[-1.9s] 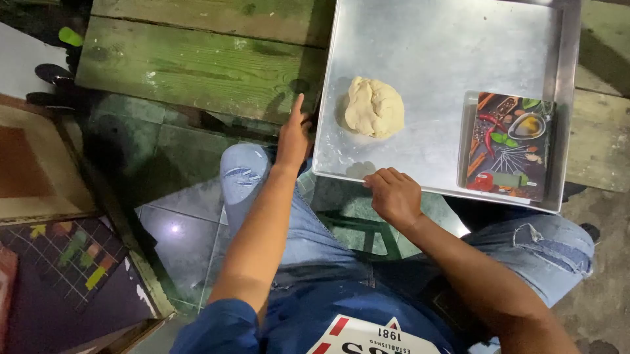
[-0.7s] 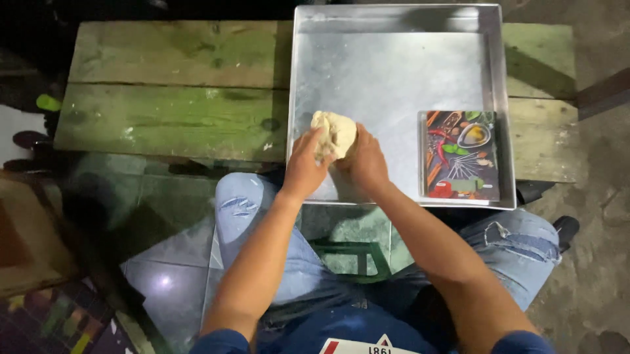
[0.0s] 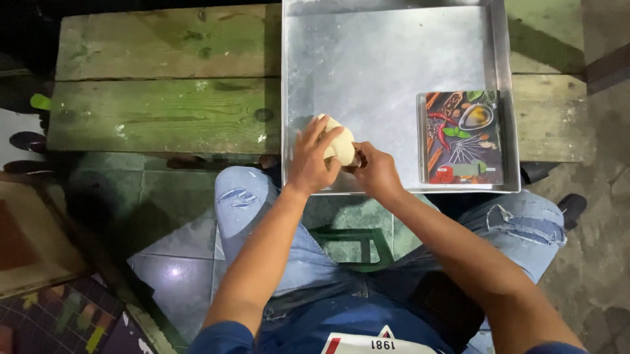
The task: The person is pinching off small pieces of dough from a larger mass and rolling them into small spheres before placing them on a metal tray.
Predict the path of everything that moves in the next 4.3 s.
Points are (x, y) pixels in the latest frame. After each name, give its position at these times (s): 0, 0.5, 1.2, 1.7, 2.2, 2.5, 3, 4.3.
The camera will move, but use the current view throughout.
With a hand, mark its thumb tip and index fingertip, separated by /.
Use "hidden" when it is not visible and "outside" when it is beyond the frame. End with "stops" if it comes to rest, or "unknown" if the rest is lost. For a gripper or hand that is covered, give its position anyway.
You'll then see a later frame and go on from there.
large lump of pale dough: (334, 141) (341, 141) (342, 141) (342, 142) (317, 143) (315, 146) (308, 147) (308, 147)
small piece of dough: hidden hidden (376, 155) (389, 144) (380, 158) (379, 155) (373, 159) (368, 156)
left hand: (335, 160)/(343, 130) (362, 156)/(347, 133) (355, 154)/(348, 134) (357, 166)/(350, 132) (331, 160)/(323, 136) (328, 162)/(322, 137) (368, 159)/(372, 153) (365, 156)/(373, 154)
right hand: (346, 167)/(353, 149) (360, 165)/(360, 163) (374, 159)/(374, 159) (389, 144)/(388, 145) (377, 159)/(382, 155) (380, 152)/(381, 150) (375, 158)/(376, 152) (368, 158)/(369, 156)

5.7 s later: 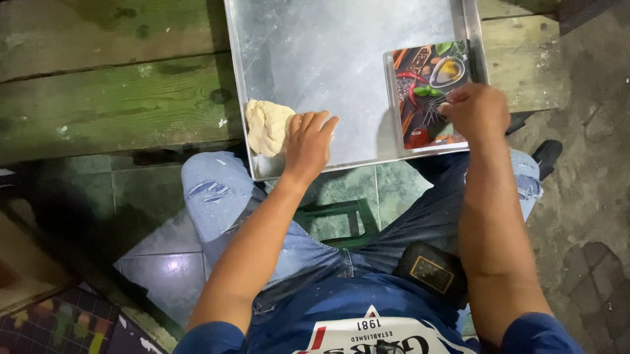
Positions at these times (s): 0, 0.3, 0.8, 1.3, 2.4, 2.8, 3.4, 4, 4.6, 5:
small piece of dough: (443, 107) (429, 96) (341, 132) (346, 134) (347, 131) (347, 152) (340, 174) (346, 159) (352, 141) (351, 136)
left hand: (329, 132)/(335, 121) (342, 134)/(345, 124) (338, 131)/(340, 127) (346, 131)/(348, 125) (341, 129)/(345, 121) (328, 135)/(321, 119) (251, 120)/(245, 118) (244, 123)/(245, 122) (285, 115)/(286, 115) (346, 134)/(354, 126)
right hand: (444, 113)/(451, 101) (431, 100)/(431, 95) (343, 133)/(342, 130) (344, 129)/(341, 132) (343, 124)/(340, 134) (350, 158)/(347, 157) (340, 175)/(342, 175) (337, 175)/(341, 174) (350, 143)/(344, 133) (351, 132)/(351, 137)

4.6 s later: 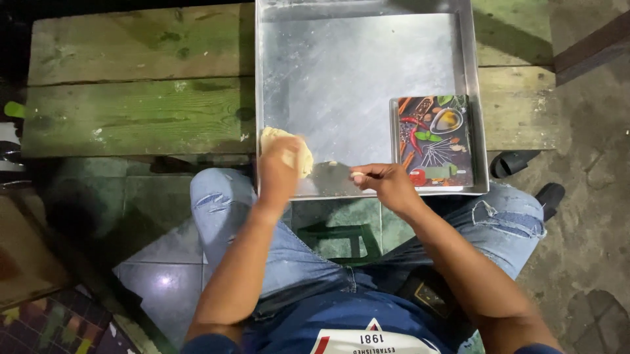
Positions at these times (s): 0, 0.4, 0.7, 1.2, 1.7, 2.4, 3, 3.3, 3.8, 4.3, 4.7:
small piece of dough: (356, 176) (356, 172) (356, 172) (348, 168) (348, 169) (341, 189) (354, 163) (355, 164) (362, 161) (349, 161) (352, 168)
left hand: (298, 148)/(298, 148) (351, 170)/(359, 164) (357, 168)/(358, 168) (346, 163)/(353, 171) (353, 159)/(358, 169) (339, 188)/(336, 191) (347, 163)/(353, 163) (347, 159)/(354, 160) (360, 167)/(360, 158) (347, 154)/(350, 160) (355, 158)/(365, 169)
right hand: (354, 178)/(350, 169) (356, 168)/(356, 172) (354, 165)/(343, 174) (346, 174)/(347, 169) (352, 169)/(348, 164) (383, 147)/(386, 142) (355, 161)/(354, 159) (350, 166)/(353, 157) (357, 162)/(351, 153) (351, 169)/(349, 158) (351, 170)/(349, 162)

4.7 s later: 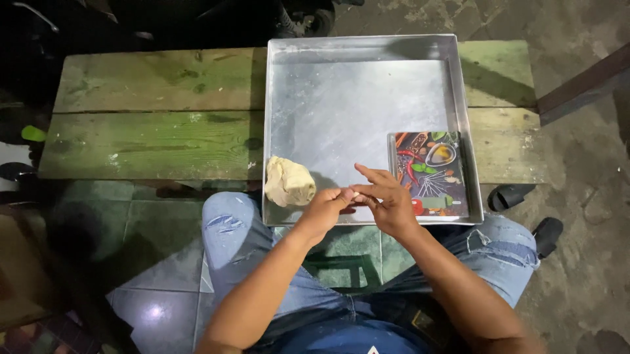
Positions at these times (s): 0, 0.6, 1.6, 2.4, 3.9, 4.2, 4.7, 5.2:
small piece of dough: (354, 195) (354, 196) (349, 194) hidden (340, 183) hidden hidden hidden
left hand: (357, 186)/(366, 196) (355, 187)/(365, 195) (348, 183)/(359, 192) (303, 157)/(344, 141) (327, 150)/(344, 135) (331, 154)/(339, 136) (321, 151)/(341, 143) (299, 162)/(330, 131)
right hand: (353, 197)/(351, 189) (357, 195)/(350, 191) (356, 194)/(345, 188) (313, 229)/(315, 166) (414, 144)/(380, 104) (330, 191)/(328, 176) (328, 188)/(331, 183) (310, 213)/(317, 138)

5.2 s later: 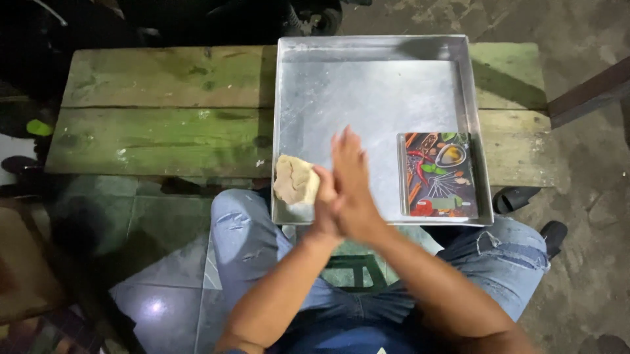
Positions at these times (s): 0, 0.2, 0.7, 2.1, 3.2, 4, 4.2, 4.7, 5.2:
small piece of dough: hidden hidden hidden (345, 187) hidden (331, 195) (359, 156) (382, 134) (382, 128)
left hand: (313, 163)/(343, 133) (307, 157)/(339, 126) (346, 160)/(371, 148) (323, 159)/(368, 151) (284, 160)/(321, 134) (291, 159)/(326, 140) (277, 157)/(306, 139) (294, 161)/(283, 142) (318, 205)/(314, 162)
right hand: (326, 213)/(333, 139) (341, 223)/(338, 143) (392, 165)/(373, 115) (343, 193)/(349, 187) (321, 233)/(325, 190) (333, 197)/(333, 187) (360, 160)/(356, 154) (386, 134)/(386, 131) (343, 190)/(337, 188)

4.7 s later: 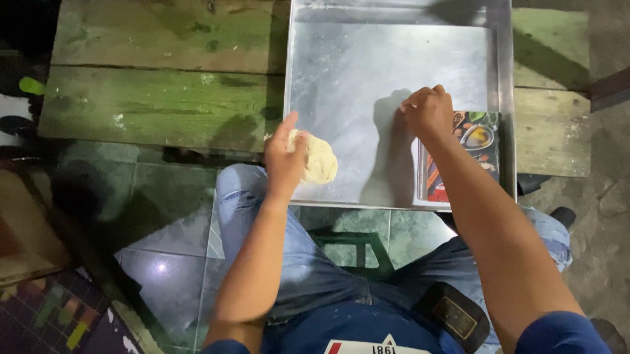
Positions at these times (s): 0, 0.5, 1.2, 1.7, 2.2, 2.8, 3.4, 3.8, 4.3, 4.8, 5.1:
small piece of dough: hidden hidden hidden hidden hidden (339, 177) (385, 169) (380, 179) (378, 178) (366, 171) (370, 175)
left hand: (305, 135)/(294, 112) (329, 182)/(326, 135) (329, 182)/(328, 139) (323, 180)/(329, 143) (325, 177)/(327, 145) (323, 175)/(326, 145) (348, 182)/(355, 145) (385, 183)/(384, 174) (386, 179)/(380, 170) (370, 163)/(370, 170) (375, 165)/(380, 184)
right hand: (405, 107)/(406, 104) (356, 168)/(349, 165) (407, 104)/(403, 103) (369, 148)/(364, 135) (329, 171)/(336, 165) (339, 183)/(343, 180) (386, 171)/(391, 163) (382, 171)/(380, 174) (379, 170)/(373, 180) (370, 182)/(373, 163) (377, 176)/(369, 174)

